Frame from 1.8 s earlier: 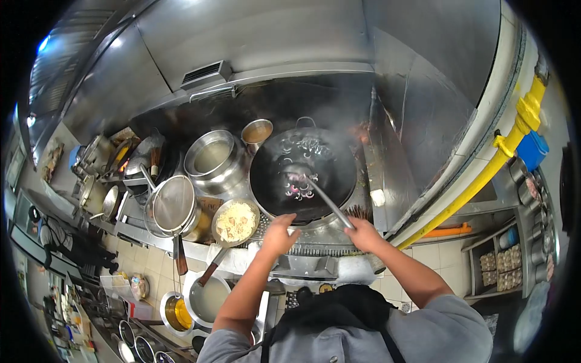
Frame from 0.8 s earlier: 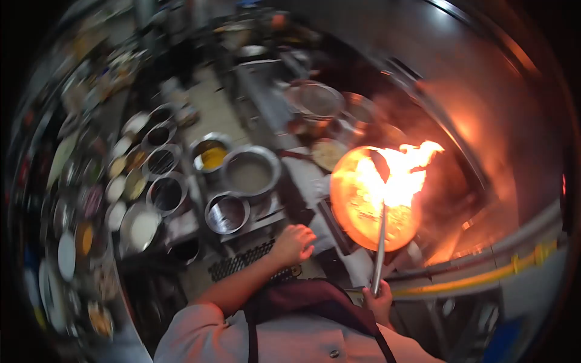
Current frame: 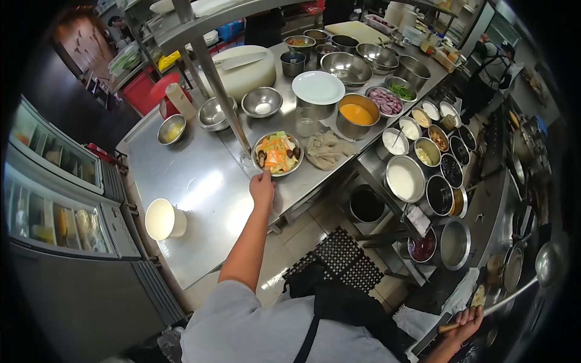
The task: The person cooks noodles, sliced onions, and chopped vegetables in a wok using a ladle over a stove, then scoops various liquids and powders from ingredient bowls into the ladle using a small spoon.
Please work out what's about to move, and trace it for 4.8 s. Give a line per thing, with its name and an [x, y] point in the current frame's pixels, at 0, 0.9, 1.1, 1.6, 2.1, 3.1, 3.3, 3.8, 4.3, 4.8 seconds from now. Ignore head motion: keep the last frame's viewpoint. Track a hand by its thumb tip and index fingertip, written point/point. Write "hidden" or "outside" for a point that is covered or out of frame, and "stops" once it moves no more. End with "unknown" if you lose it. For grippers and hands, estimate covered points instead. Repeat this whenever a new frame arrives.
long steel ladle with wooden handle: [513, 295] outside outside outside outside [457, 263] [463, 266] [474, 284] [479, 352] outside
small steel bowl: [277, 153] [477, 302] [488, 334] [487, 348] [478, 290] [302, 154] stops
left hand: [267, 169]/[269, 176] [477, 289]/[475, 289] [493, 325]/[491, 324] [482, 349]/[485, 346] [474, 276]/[471, 277] [331, 184]/[333, 206] [356, 194]/[351, 214] [445, 245]/[438, 247] [447, 345]/[454, 343] outside
right hand: [482, 306]/[475, 313] outside outside outside outside [446, 274]/[446, 277] [454, 278]/[453, 282] [462, 306]/[461, 299] outside outside

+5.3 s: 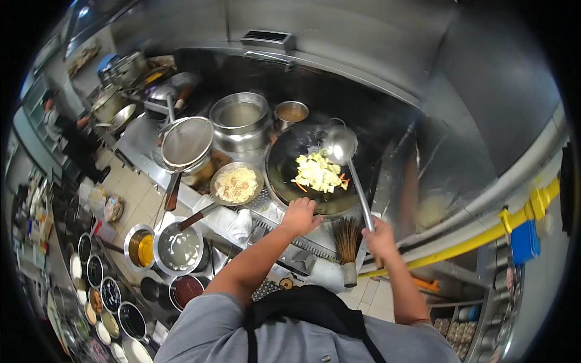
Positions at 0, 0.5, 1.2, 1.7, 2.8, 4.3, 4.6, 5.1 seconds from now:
long steel ladle with wooden handle: [355, 180] [157, 225] [79, 270] [77, 275] [296, 183] [86, 289] [83, 290] [89, 290]
left hand: [318, 218]/[310, 209] [202, 316]/[201, 308] [130, 357]/[129, 349] [128, 360]/[128, 352] [173, 350]/[171, 339] [129, 351]/[128, 344] [130, 352]/[128, 344] [135, 353]/[133, 345]
right hand: [364, 231]/[366, 217] [216, 276]/[204, 261] [95, 283]/[95, 281] [90, 283]/[91, 283] [309, 232]/[315, 209] [103, 302]/[104, 298] [102, 305]/[102, 300] [107, 305]/[108, 302]

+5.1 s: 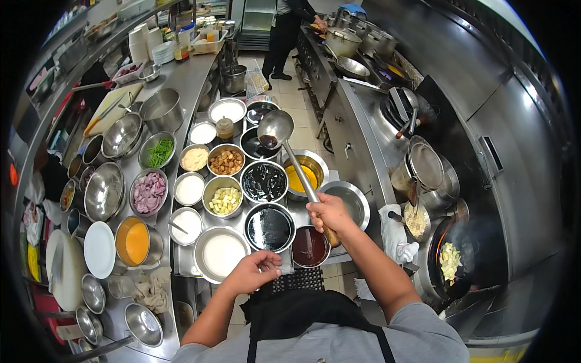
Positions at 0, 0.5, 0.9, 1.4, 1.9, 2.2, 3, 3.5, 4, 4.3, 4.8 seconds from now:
long steel ladle with wooden handle: [296, 167] [332, 173] [471, 238] [476, 271] [373, 209] [304, 198] [289, 218] [299, 215] [302, 212] [313, 214] [473, 248]
left hand: [278, 273]/[280, 262] [304, 287]/[306, 275] [341, 294]/[344, 285] [352, 307]/[354, 297] [323, 296]/[323, 285] [290, 289]/[290, 277] [280, 281]/[278, 269] [282, 292]/[281, 280] [286, 291]/[285, 279] [295, 290]/[295, 279] [349, 295]/[351, 285]
right hand: [308, 205]/[309, 203] [350, 202]/[341, 200] [473, 287]/[462, 272] [462, 291]/[465, 287] [389, 261]/[379, 250] [324, 244]/[321, 238] [322, 278]/[317, 257] [323, 273]/[318, 255] [329, 271]/[322, 256] [341, 264]/[330, 254] [467, 309]/[461, 293]

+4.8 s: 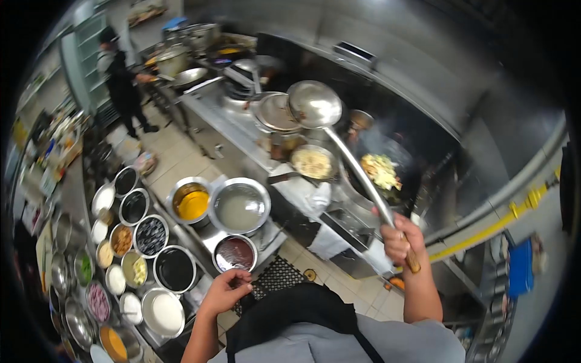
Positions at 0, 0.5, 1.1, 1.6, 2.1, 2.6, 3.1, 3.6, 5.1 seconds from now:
long steel ladle with wooden handle: [348, 156] [391, 164] [193, 264] [196, 274] [196, 272] [253, 223] [403, 176] [375, 167] [146, 198]
small metal spoon: [128, 311] [128, 311] [128, 311] [128, 311] [128, 311] [128, 311] [128, 311] [128, 311] [111, 299]
left hand: [251, 287]/[249, 277] [257, 295]/[255, 286] [234, 319]/[230, 307] [225, 322]/[222, 311] [232, 321]/[228, 310] [248, 312]/[245, 300] [284, 295]/[281, 281] [166, 331]/[159, 330] [115, 315]/[111, 313]
right hand: [397, 221]/[376, 209] [390, 205]/[393, 194] [256, 290]/[240, 275] [262, 295]/[246, 282] [263, 294]/[250, 286] [336, 251]/[312, 252] [411, 208]/[409, 204] [378, 196]/[380, 197] [181, 233]/[180, 221]

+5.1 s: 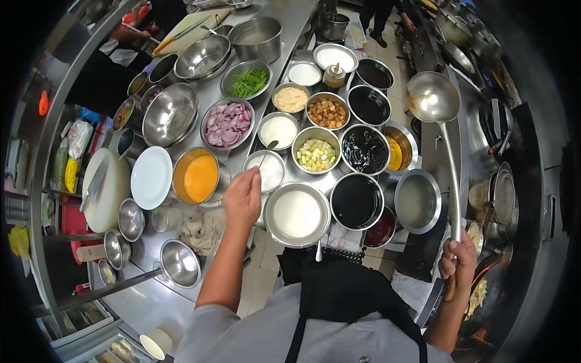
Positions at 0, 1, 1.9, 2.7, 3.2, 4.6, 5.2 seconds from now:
long steel ladle with wooden handle: [451, 163] [386, 162] [357, 175] [367, 174] [371, 172] [374, 170] [376, 171]
small metal spoon: [267, 152] [276, 142] [268, 135] [283, 138] [276, 130] [277, 134] [285, 132]
left hand: [257, 176]/[254, 168] [250, 149]/[255, 148] [260, 149]/[259, 146] [274, 154]/[273, 149] [272, 151]/[272, 145] [268, 150]/[268, 143] [279, 150]/[279, 144]
right hand: [454, 240]/[451, 219] [402, 251]/[401, 225] [380, 258]/[376, 230] [386, 260]/[384, 234] [390, 259]/[388, 233] stops

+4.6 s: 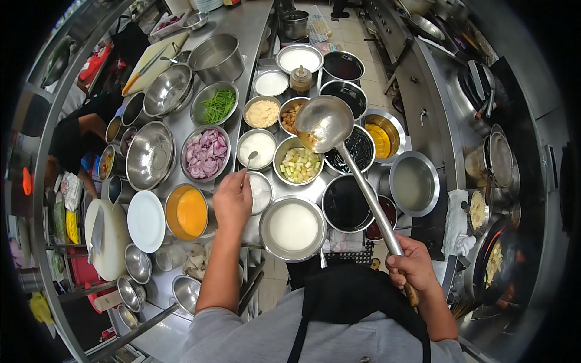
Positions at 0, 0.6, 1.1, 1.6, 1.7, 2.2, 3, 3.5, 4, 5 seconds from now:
long steel ladle with wooden handle: [355, 175] [357, 176] [357, 171] [357, 167] [358, 165] [352, 161] [341, 154] [354, 152] [349, 153] [355, 158]
small metal spoon: [251, 160] [258, 156] [248, 150] [263, 119] [266, 119] [265, 122] [263, 92] [279, 89] [268, 88] [265, 110]
left hand: [246, 177]/[244, 170] [257, 175]/[255, 169] [246, 168]/[244, 163] [257, 129]/[256, 126] [261, 130]/[260, 126] [256, 131]/[255, 128] [252, 101]/[252, 98] [278, 97]/[277, 94] [249, 90]/[253, 91] [256, 121]/[255, 118]

